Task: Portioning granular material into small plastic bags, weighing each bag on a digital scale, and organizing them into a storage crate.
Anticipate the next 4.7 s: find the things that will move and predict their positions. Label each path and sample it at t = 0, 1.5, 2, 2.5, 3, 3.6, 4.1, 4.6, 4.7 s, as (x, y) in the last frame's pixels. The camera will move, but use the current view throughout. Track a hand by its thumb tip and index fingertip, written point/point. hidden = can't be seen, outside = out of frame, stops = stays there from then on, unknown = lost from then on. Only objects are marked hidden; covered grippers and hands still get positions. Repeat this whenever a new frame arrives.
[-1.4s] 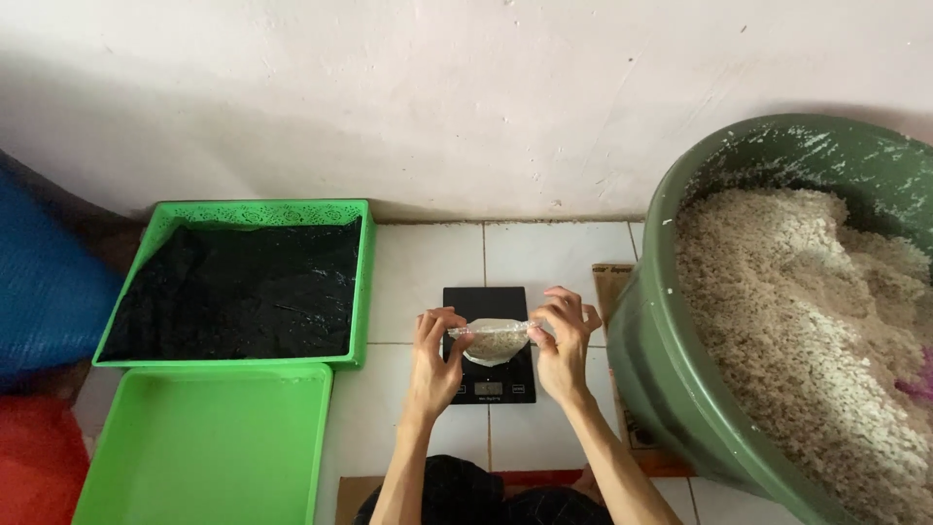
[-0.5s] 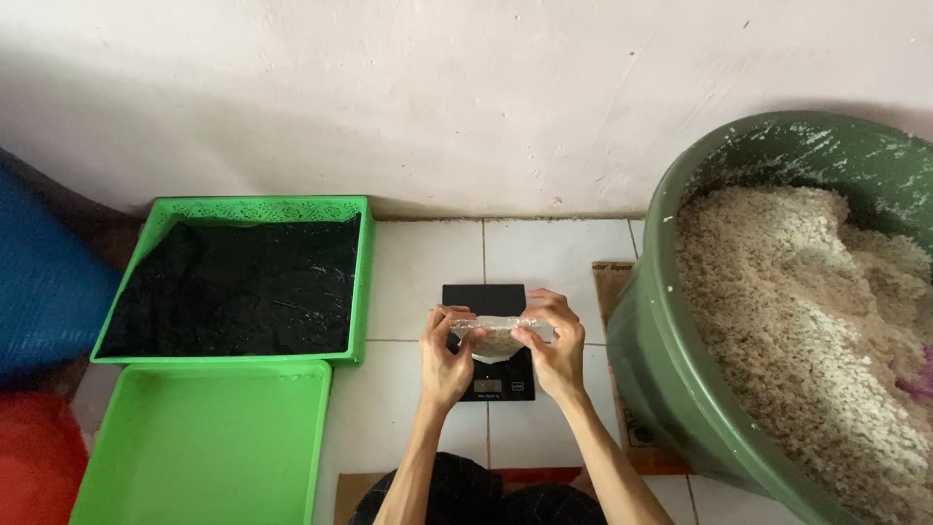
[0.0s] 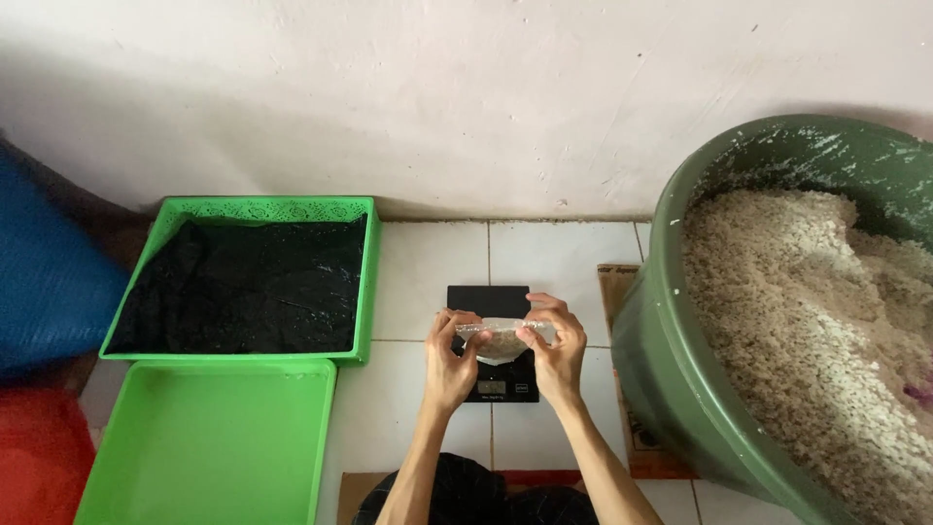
small clear plastic bag filled with grains: (500, 338) (500, 343) (500, 345) (517, 332) (516, 328) (517, 330) (515, 329) (499, 334) (499, 335)
left hand: (490, 330)/(485, 332) (490, 328)/(486, 331) (493, 334)/(489, 332) (507, 344)/(487, 312) (502, 337)/(484, 315) (490, 332)/(481, 321) (471, 332)/(475, 320) (458, 334)/(464, 321) (465, 333)/(468, 322)
right hand: (513, 326)/(520, 329) (527, 310)/(518, 324) (542, 317)/(522, 329) (917, 302)/(879, 307) outside/(921, 317) outside/(923, 270) (561, 340)/(575, 304) (536, 326)/(535, 325) (541, 330)/(537, 324)

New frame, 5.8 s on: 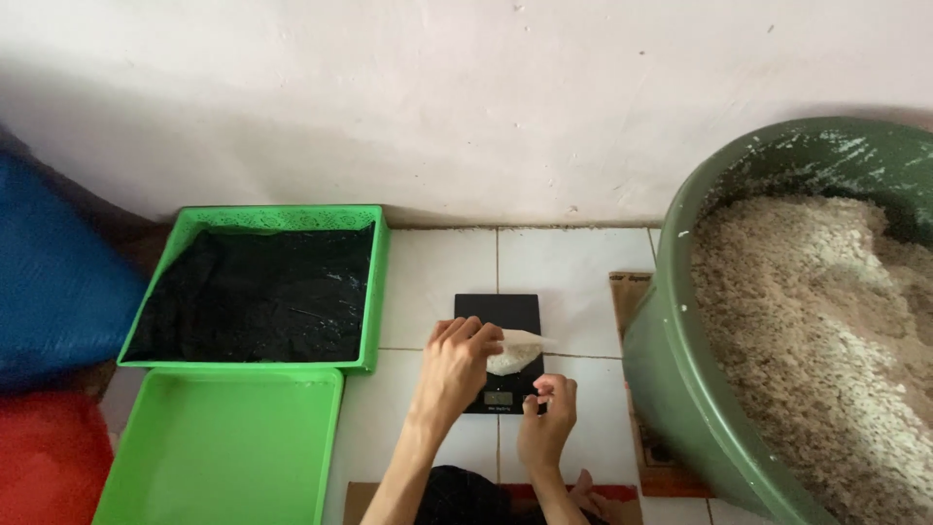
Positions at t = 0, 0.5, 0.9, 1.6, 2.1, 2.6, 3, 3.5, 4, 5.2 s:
small clear plastic bag filled with grains: (512, 351) (450, 326) (226, 283) (134, 322) (144, 328) (148, 320) stops
left hand: (490, 344)/(495, 338) (411, 307)/(415, 305) (164, 290)/(173, 277) (80, 331)/(77, 332) (114, 327)/(70, 323) (128, 434)/(99, 416) outside outside outside outside
right hand: (529, 403)/(534, 386) (529, 405)/(525, 394) (521, 410)/(517, 399) (526, 413)/(522, 400) (515, 410)/(512, 400) (514, 406)/(511, 396) (516, 404)/(513, 393) (513, 400)/(511, 391) (511, 397)/(510, 390) (502, 403)/(499, 396)

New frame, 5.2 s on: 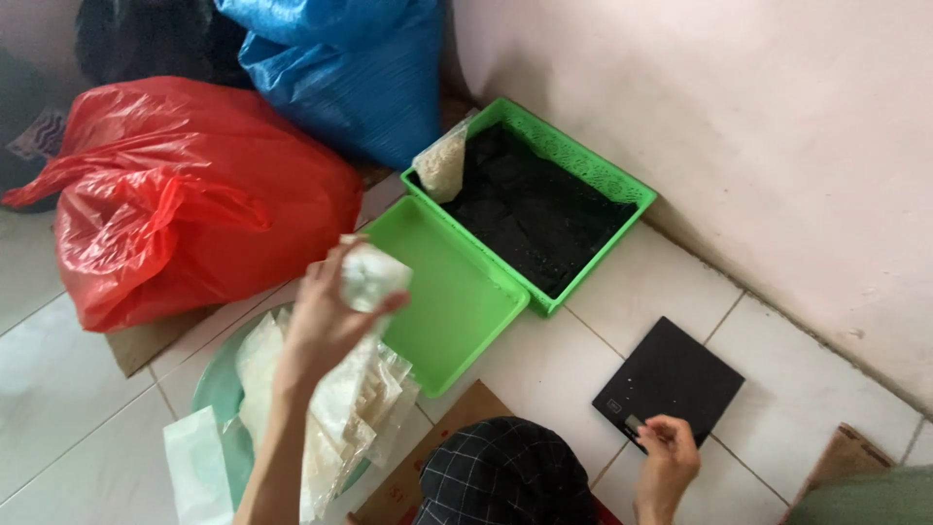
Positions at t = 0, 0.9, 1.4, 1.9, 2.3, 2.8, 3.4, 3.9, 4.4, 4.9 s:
clear plastic zip bag: (362, 299) (598, 354) (666, 405) (656, 441) (658, 448) (668, 462) (672, 474) (668, 476) (699, 493) outside
left hand: (409, 301)/(365, 240) (633, 424)/(710, 413) (662, 522)/(658, 343) outside/(727, 376) outside/(737, 385) outside/(732, 402) outside/(744, 414) outside/(744, 406) outside/(763, 444) outside
right hand: (644, 433)/(647, 425) (675, 445)/(669, 432) (685, 455)/(681, 442) (675, 457)/(657, 424) (711, 462)/(675, 430) (771, 500)/(696, 431) (771, 501)/(696, 432) (763, 493)/(697, 439) (718, 481)/(705, 463) outside

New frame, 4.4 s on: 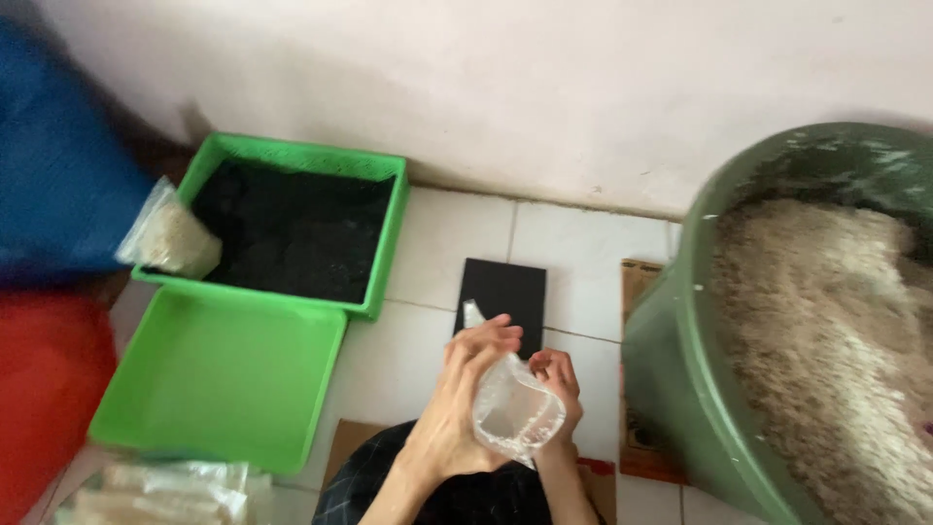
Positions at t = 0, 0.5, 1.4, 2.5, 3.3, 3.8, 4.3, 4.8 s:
clear plastic zip bag: (515, 404) (737, 297) outside outside outside outside outside outside
left hand: (533, 435)/(516, 343) (755, 340)/(805, 198) outside outside outside outside (929, 362)/outside outside
right hand: (554, 366)/(540, 359) (911, 503)/(902, 482) outside outside outside outside outside outside

